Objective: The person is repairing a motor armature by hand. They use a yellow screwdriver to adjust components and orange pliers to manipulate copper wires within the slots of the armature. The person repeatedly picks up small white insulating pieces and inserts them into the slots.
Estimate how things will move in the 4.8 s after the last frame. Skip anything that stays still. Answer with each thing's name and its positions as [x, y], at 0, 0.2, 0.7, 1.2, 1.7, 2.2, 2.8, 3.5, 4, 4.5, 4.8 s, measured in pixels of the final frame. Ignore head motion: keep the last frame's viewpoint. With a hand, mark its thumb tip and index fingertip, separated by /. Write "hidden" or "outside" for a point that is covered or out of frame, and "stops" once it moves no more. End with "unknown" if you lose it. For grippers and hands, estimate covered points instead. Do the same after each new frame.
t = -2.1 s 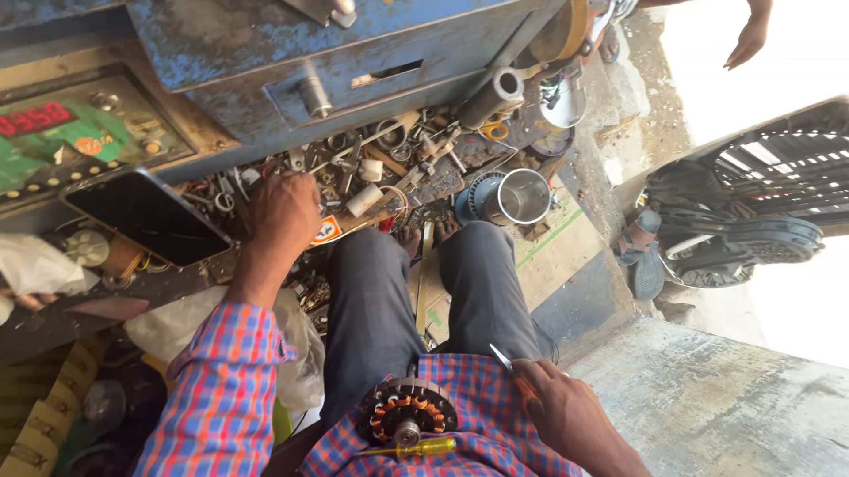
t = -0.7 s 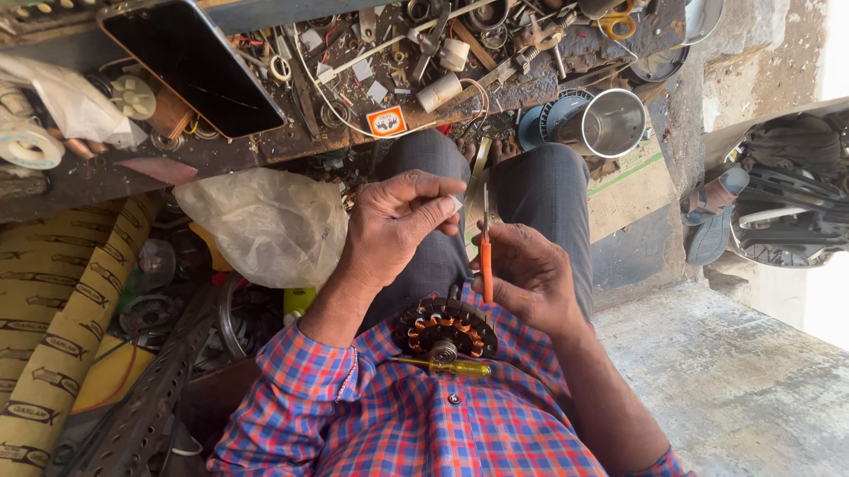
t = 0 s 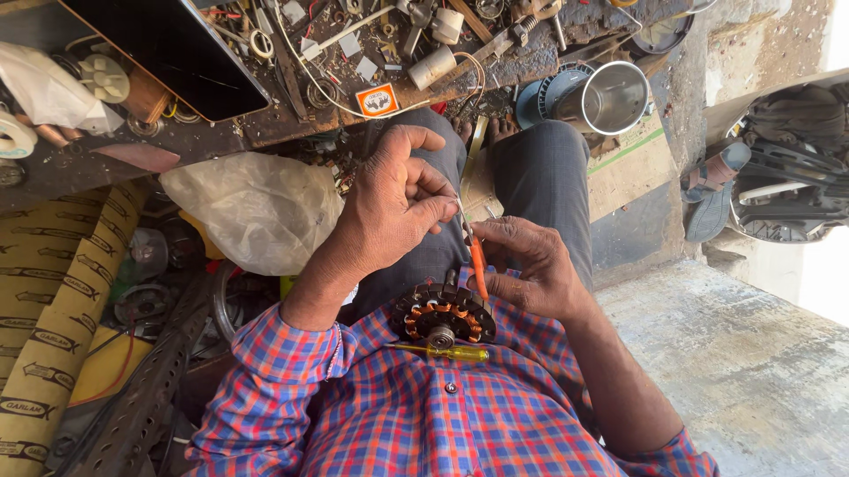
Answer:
motor armature with copper windings: [442, 317] [442, 317] [442, 317] [442, 317] [442, 317] [442, 317] [460, 275] stops
orange-handled scissors: [475, 254] [476, 255] hidden hidden hidden hidden [581, 320] stops
small white insulating piece: [455, 201] [457, 203] hidden hidden hidden [453, 249] [449, 259] [470, 263] [476, 261] [477, 271] [477, 276]
left hand: [451, 201]/[438, 145] [451, 201]/[436, 148] [468, 248]/[468, 240] [477, 276]/[477, 242] [455, 274]/[442, 265] [450, 249]/[438, 232] [441, 270]/[446, 253] [455, 274]/[468, 260] [479, 280]/[477, 265] [478, 284]/[475, 277] [476, 295]/[469, 296]
right hand: [479, 286]/[474, 230] [483, 281]/[478, 232] [519, 241]/[518, 219] [483, 240]/[468, 229] [467, 256]/[468, 251] [468, 264]/[458, 252] [479, 284]/[467, 264] [478, 279]/[471, 261] [475, 281]/[473, 266] [479, 284]/[474, 267] [470, 284]/[466, 268]

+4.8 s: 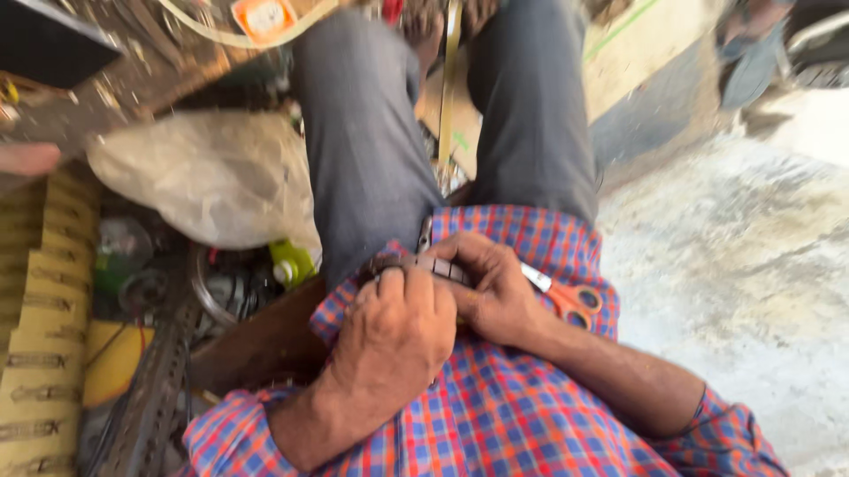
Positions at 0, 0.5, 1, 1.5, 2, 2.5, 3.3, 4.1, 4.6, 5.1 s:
motor armature with copper windings: [427, 269] [427, 285] [414, 282] [417, 280] [412, 298] [419, 287] [438, 283] [395, 294] [407, 290] [391, 301]
yellow screwdriver: [437, 321] [437, 321] [437, 321] [437, 321] [347, 365] [365, 259] [406, 259] [329, 278] [361, 323] [443, 344]
left hand: [431, 306]/[423, 308] [426, 296]/[416, 258] [413, 284]/[409, 264] [390, 306]/[404, 281] [349, 341]/[345, 326] [396, 281]/[380, 258] [425, 275]/[406, 253] [366, 285]/[345, 273] [390, 308]/[367, 301] [422, 360]/[417, 355]
right hand: [429, 287]/[425, 266] [444, 303]/[443, 277] [438, 287]/[431, 270] [446, 281]/[431, 260] [439, 306]/[425, 269] [440, 290]/[426, 271] [437, 300]/[428, 277] [423, 300]/[418, 279] [424, 299]/[416, 278] [431, 288]/[422, 264]

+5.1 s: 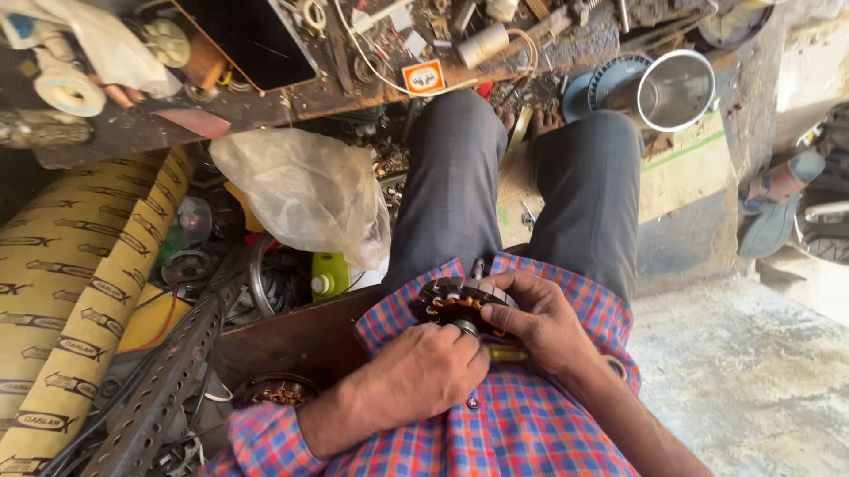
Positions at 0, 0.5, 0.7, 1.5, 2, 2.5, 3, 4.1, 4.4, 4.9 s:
yellow screwdriver: [496, 354] [476, 354] stops
orange-handled scissors: [612, 367] [580, 362] [575, 352] [502, 261] [513, 259] [509, 267] [509, 266] hidden hidden hidden
small white insulating piece: [414, 44] [439, 89] [451, 109] [501, 200] [503, 204] [499, 207] [500, 207] [511, 287] [512, 291] [501, 284]
left hand: [470, 366]/[466, 361] [420, 49]/[407, 37] [419, 43]/[401, 27] [501, 200]/[495, 176] [501, 202]/[488, 168] [496, 203]/[489, 182] [498, 204]/[488, 180] [503, 278]/[495, 262] [507, 285]/[496, 274] [499, 280]/[483, 264]
right hand: [486, 308]/[480, 286] [589, 382]/[582, 342] [587, 384]/[582, 346] [491, 295]/[500, 231] [503, 286]/[510, 232] [504, 296]/[508, 239] [501, 291]/[504, 240] [515, 298]/[515, 286] [516, 295]/[519, 287] [507, 289]/[507, 281]

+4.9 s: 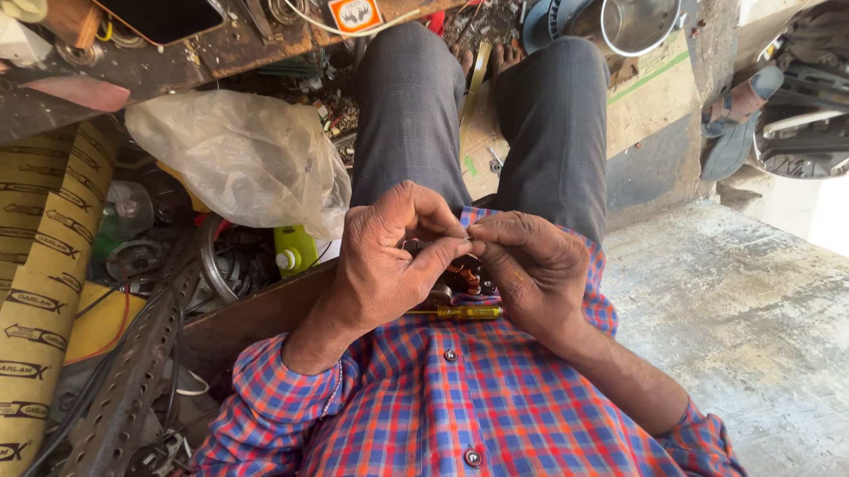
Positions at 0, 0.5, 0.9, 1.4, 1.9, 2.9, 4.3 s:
motor armature with copper windings: [458, 273] [452, 252] [450, 246] [455, 248] [460, 248] [455, 250] [451, 250]
small white insulating piece: [470, 238] [434, 250] [448, 252] [454, 253] [458, 254] hidden [460, 262]
left hand: [467, 235]/[448, 219] [420, 247]/[426, 233] [442, 271]/[445, 252] [439, 263]/[450, 250] [445, 258]/[450, 249] [472, 270]/[467, 259] [457, 285]/[459, 265]
right hand: [478, 243]/[477, 234] [471, 271]/[460, 235] [467, 267]/[456, 243] [464, 269]/[459, 250] [464, 269]/[461, 252] [466, 271]/[462, 252] [473, 272]/[467, 253]

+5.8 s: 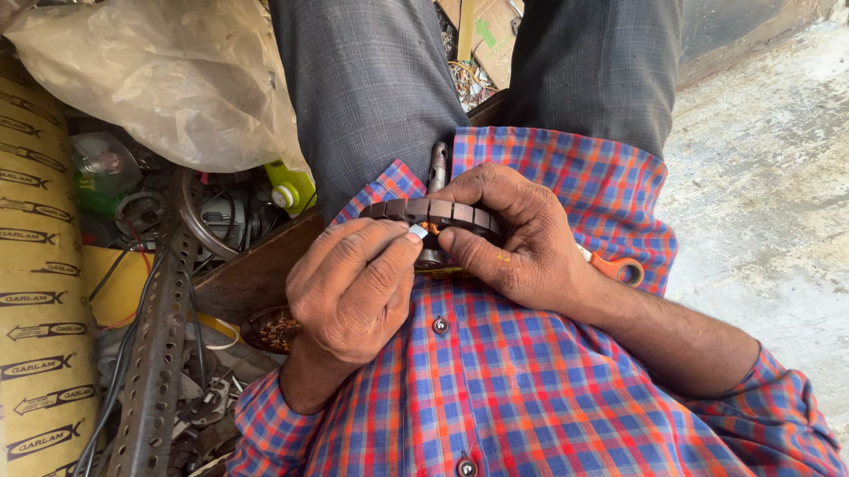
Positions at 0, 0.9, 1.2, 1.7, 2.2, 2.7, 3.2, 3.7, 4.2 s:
motor armature with copper windings: [432, 219] [432, 225] [431, 226] [432, 225] [433, 234] [413, 257] [486, 248] [467, 210] [425, 208]
small white insulating piece: [418, 232] [411, 239] [425, 242] [425, 236] [353, 232] hidden hidden hidden [362, 247]
left hand: [417, 238]/[416, 229] [412, 247]/[404, 242] [411, 256]/[418, 243] [417, 241]/[416, 234] [353, 233]/[344, 221] [403, 181]/[412, 172] [444, 193]/[454, 185] [435, 275]/[440, 265] [358, 250]/[351, 241]
right hand: [448, 242]/[434, 211] [450, 246]/[441, 223] [448, 248]/[438, 223] [448, 246]/[435, 219] [465, 250]/[449, 226] [459, 302]/[463, 226] [516, 265]/[513, 225] [495, 226]/[502, 190] [443, 230]/[443, 189]

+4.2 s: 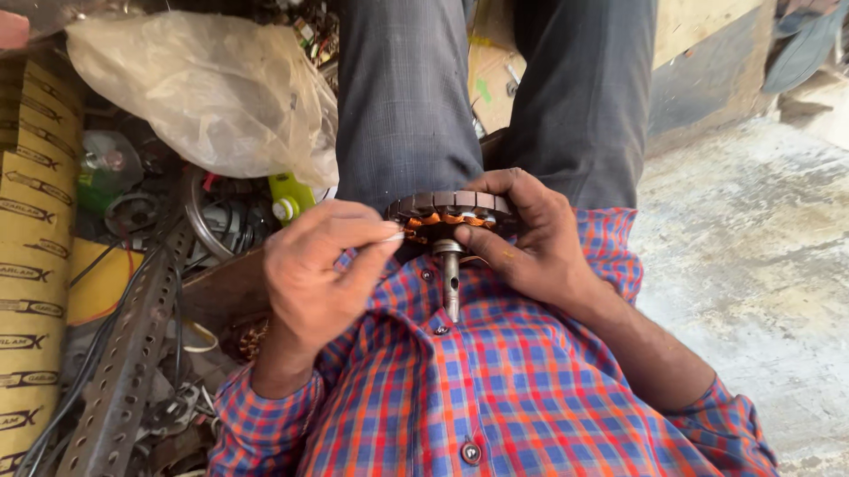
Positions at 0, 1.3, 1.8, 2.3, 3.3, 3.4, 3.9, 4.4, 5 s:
motor armature with copper windings: [450, 213] [466, 204] [464, 218] [460, 222] [455, 221] [456, 221] [458, 222] [458, 220] [459, 230]
small white insulating piece: [397, 236] hidden hidden hidden [445, 229] [447, 230] [451, 232] [457, 224] [462, 240]
left hand: [391, 239]/[390, 228] [462, 235]/[468, 220] [430, 244]/[439, 230] [438, 249]/[451, 241] [438, 241]/[441, 226] [436, 249]/[444, 229] [432, 243]/[449, 228] [458, 245]/[456, 223] [456, 238]/[444, 196]
right hand: [464, 234]/[468, 197] [478, 230]/[467, 196] [478, 236]/[467, 205] [471, 238]/[465, 212] [462, 241]/[464, 215] [463, 240]/[465, 215] stops

